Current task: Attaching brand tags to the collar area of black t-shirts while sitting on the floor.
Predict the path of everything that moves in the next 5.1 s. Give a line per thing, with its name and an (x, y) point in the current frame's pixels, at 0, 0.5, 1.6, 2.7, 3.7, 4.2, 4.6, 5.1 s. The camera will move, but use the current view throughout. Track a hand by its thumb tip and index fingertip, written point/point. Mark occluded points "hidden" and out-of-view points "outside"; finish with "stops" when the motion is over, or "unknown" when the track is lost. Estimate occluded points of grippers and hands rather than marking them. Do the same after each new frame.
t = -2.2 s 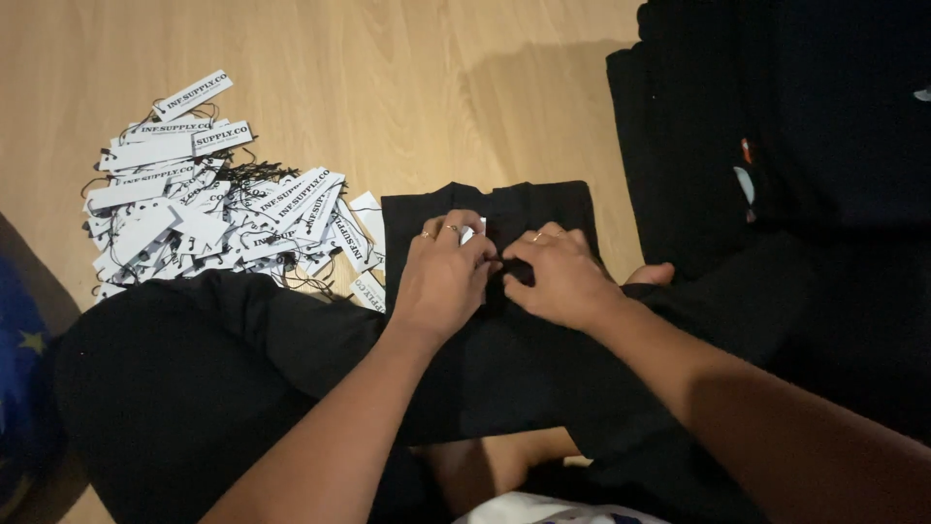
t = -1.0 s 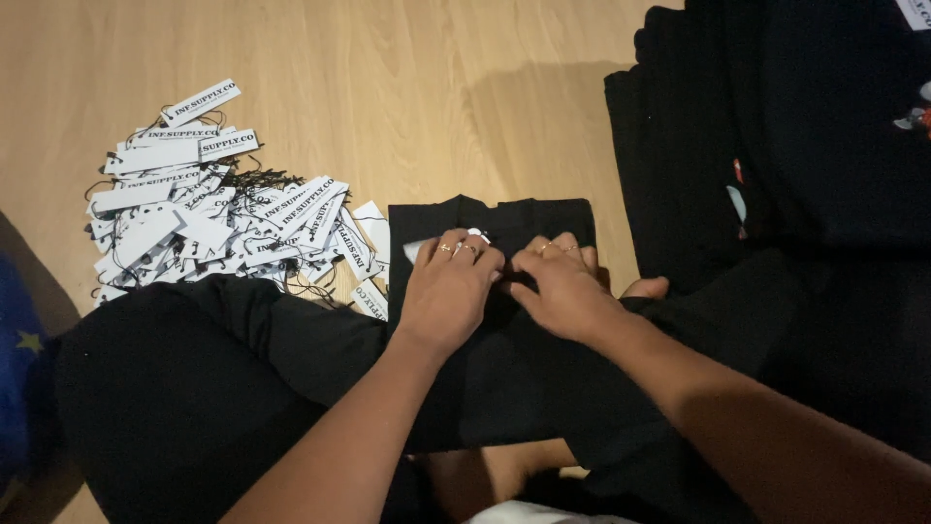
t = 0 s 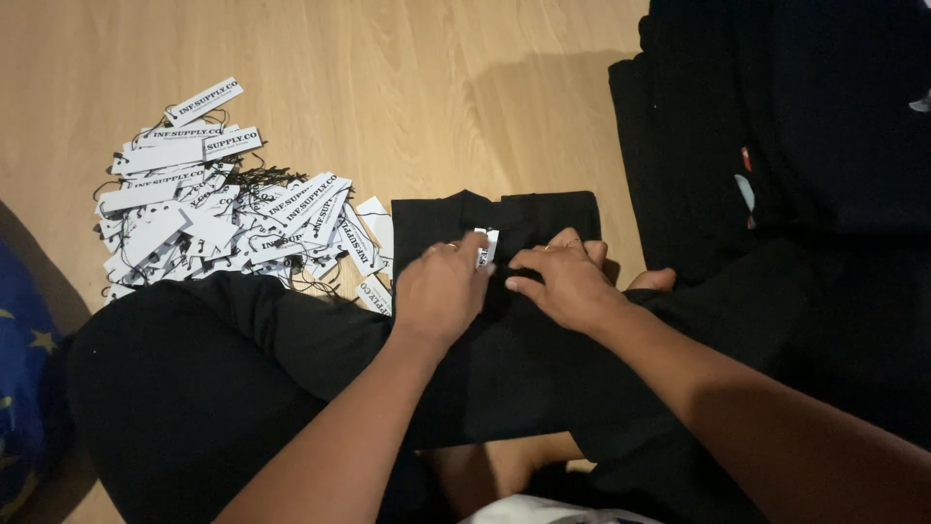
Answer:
left hand: (483, 270)/(481, 247) (482, 286)/(501, 263) (494, 283)/(501, 275) (475, 266)/(478, 251) (400, 232)/(391, 235) (404, 232)/(384, 211) (502, 281)/(443, 216) (489, 255)/(444, 222)
right hand: (514, 283)/(514, 272) (521, 300)/(519, 263) (507, 301)/(518, 282) (522, 268)/(523, 258) (575, 223)/(591, 221) (589, 218)/(607, 206) (588, 205)/(604, 196) (513, 264)/(517, 225)

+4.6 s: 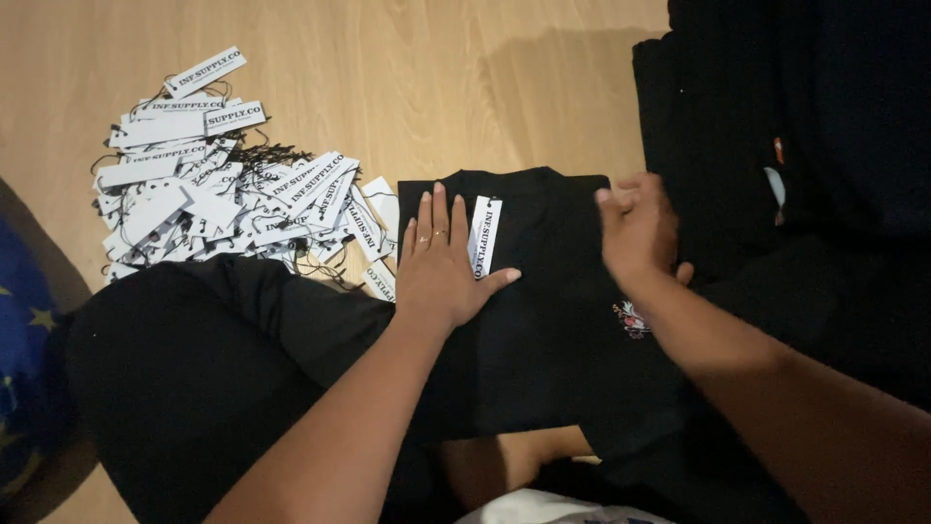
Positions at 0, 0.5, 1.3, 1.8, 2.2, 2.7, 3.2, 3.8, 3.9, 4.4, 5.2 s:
left hand: (516, 270)/(456, 200) (504, 243)/(457, 207) (496, 261)/(482, 221) (494, 255)/(489, 221) (494, 262)/(487, 219) (487, 262)/(485, 220) (490, 267)/(479, 209) (470, 255)/(449, 227) (466, 263)/(451, 227) (491, 284)/(453, 235) (415, 260)/(395, 242)
right hand: (607, 194)/(624, 184) (528, 252)/(532, 212) (518, 264)/(513, 254) (522, 263)/(522, 251) (520, 264)/(518, 251) (521, 259)/(520, 256) (555, 233)/(550, 219) (532, 258)/(547, 222) (538, 262)/(551, 219) (533, 286)/(554, 234) (593, 270)/(605, 227)

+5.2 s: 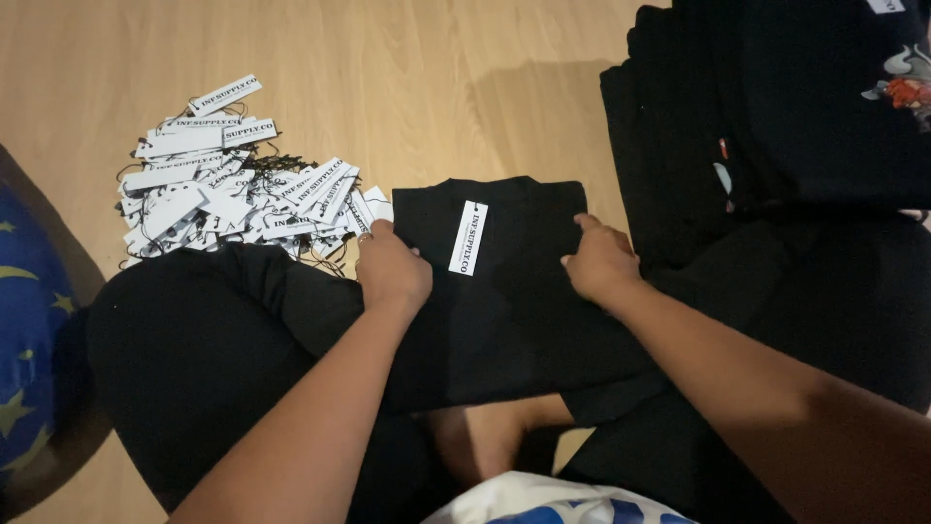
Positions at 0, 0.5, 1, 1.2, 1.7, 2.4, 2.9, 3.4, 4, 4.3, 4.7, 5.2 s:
folded black t-shirt with small embroidered logo: (498, 293) (498, 292) (498, 280) (497, 282) (498, 285) (499, 281) (502, 285) (495, 281) (498, 287) (495, 280) (494, 269) (494, 279)
white INF.SUPPLY.CO brand tag: (468, 237) (469, 239) (467, 224) (470, 227) (472, 227) (473, 212) (473, 222) (467, 214) (472, 221) (469, 217) (469, 205) (472, 216)
left hand: (409, 250)/(391, 236) (413, 226)/(402, 237) (385, 214)/(393, 224) (413, 209)/(403, 225) (422, 226)/(396, 228) (421, 224)/(385, 213) (412, 216)/(398, 206) (406, 225)/(378, 220) (405, 227)/(387, 224) (426, 224)/(401, 197) (471, 227)/(469, 191) (472, 246)/(470, 200)
right hand: (573, 261)/(583, 224) (572, 235)/(589, 222) (597, 205)/(587, 211) (585, 203)/(589, 214) (576, 214)/(582, 219) (578, 218)/(587, 210) (577, 210)/(583, 205) (575, 223)/(594, 216) (583, 218)/(587, 219) (586, 215)/(588, 192) (501, 235)/(489, 210) (493, 232)/(491, 230)

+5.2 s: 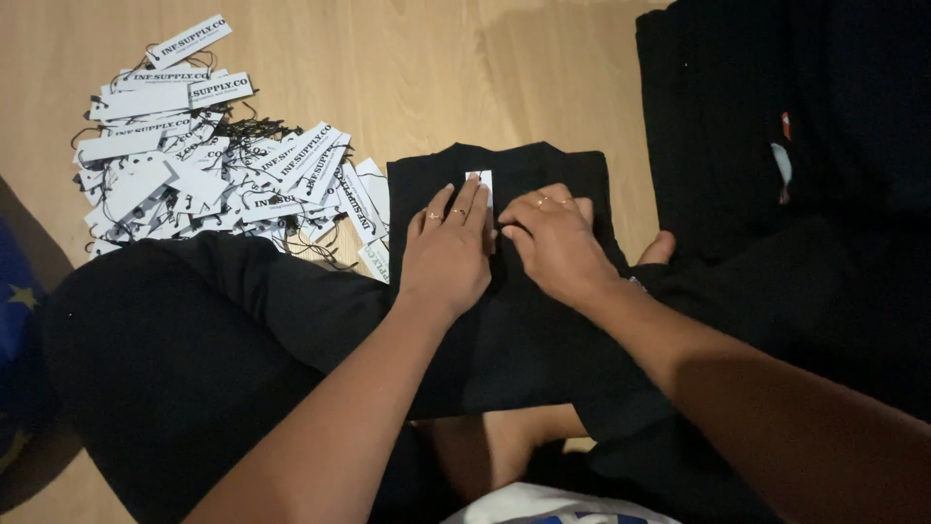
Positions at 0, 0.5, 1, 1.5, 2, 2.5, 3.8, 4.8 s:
white INF.SUPPLY.CO brand tag: (483, 208) (484, 211) (485, 213) (489, 215) (492, 226) (493, 224) (498, 230) (505, 231)
left hand: (483, 245)/(481, 190) (489, 238)/(479, 193) (486, 243)/(478, 194) (493, 245)/(483, 196) (500, 259)/(485, 197) (502, 256)/(484, 196) (499, 253)/(451, 205) (435, 166)/(427, 170)
right hand: (507, 229)/(504, 225) (513, 226)/(508, 221) (508, 237)/(504, 232) (512, 238)/(520, 238) (511, 238)/(527, 238) (519, 243)/(517, 232) (519, 266)/(559, 195) (570, 167)/(573, 164)

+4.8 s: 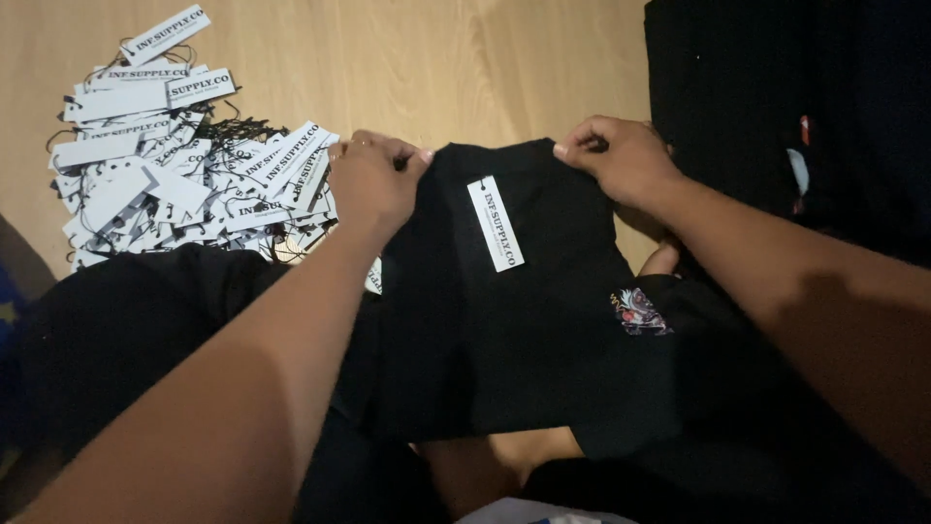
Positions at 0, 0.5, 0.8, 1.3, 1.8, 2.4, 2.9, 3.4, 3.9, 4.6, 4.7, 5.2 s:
white INF.SUPPLY.CO brand tag: (496, 223) (500, 215) (500, 214) (504, 219) (498, 205) (471, 206) (482, 211) (498, 205) (493, 193) (488, 204) (488, 202) (478, 187)
left hand: (422, 155)/(415, 160) (473, 153)/(441, 138) (462, 134)/(451, 149) (485, 148)/(465, 147) (474, 170)/(461, 161) (471, 169)/(460, 170) (472, 169)/(461, 173) (496, 214)/(501, 189) (495, 237)/(506, 215) (509, 239)/(517, 206) (518, 225)/(516, 203) (512, 235)/(512, 212)
right hand: (563, 156)/(566, 152) (531, 149)/(548, 139) (538, 143)/(556, 142) (521, 165)/(534, 148) (541, 143)/(544, 147) (495, 194)/(508, 174) (518, 182)/(517, 184) (535, 195)/(531, 188) (542, 193)/(533, 185) (539, 209)/(526, 202) (538, 212)/(526, 192) (537, 231)/(531, 189)

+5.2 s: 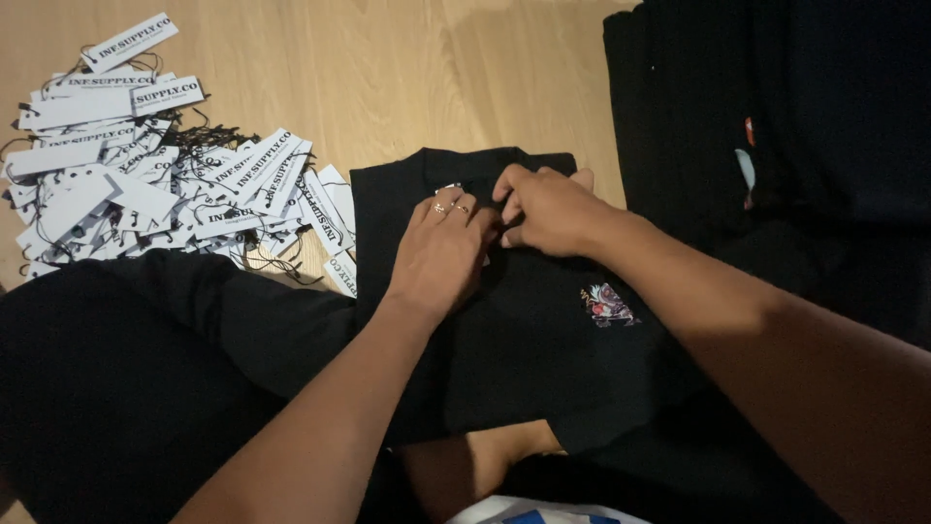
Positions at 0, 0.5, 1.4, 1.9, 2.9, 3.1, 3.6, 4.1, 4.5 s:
white INF.SUPPLY.CO brand tag: (451, 199) (445, 200) (443, 200) (444, 203) (443, 217) (451, 220) (454, 225) stops
left hand: (486, 247)/(485, 224) (496, 243)/(485, 233) (475, 232)/(478, 229) (480, 232)/(488, 214) (434, 234)/(428, 197) (443, 237)/(430, 201) (453, 242)/(431, 198) (437, 254)/(446, 197) (433, 262)/(443, 198)
right hand: (511, 242)/(503, 200) (502, 260)/(511, 239) (508, 228)/(500, 216) (505, 240)/(500, 231) (520, 216)/(525, 161) (508, 241)/(523, 179) (491, 231)/(474, 189) (473, 221)/(475, 213) (481, 240)/(483, 237)

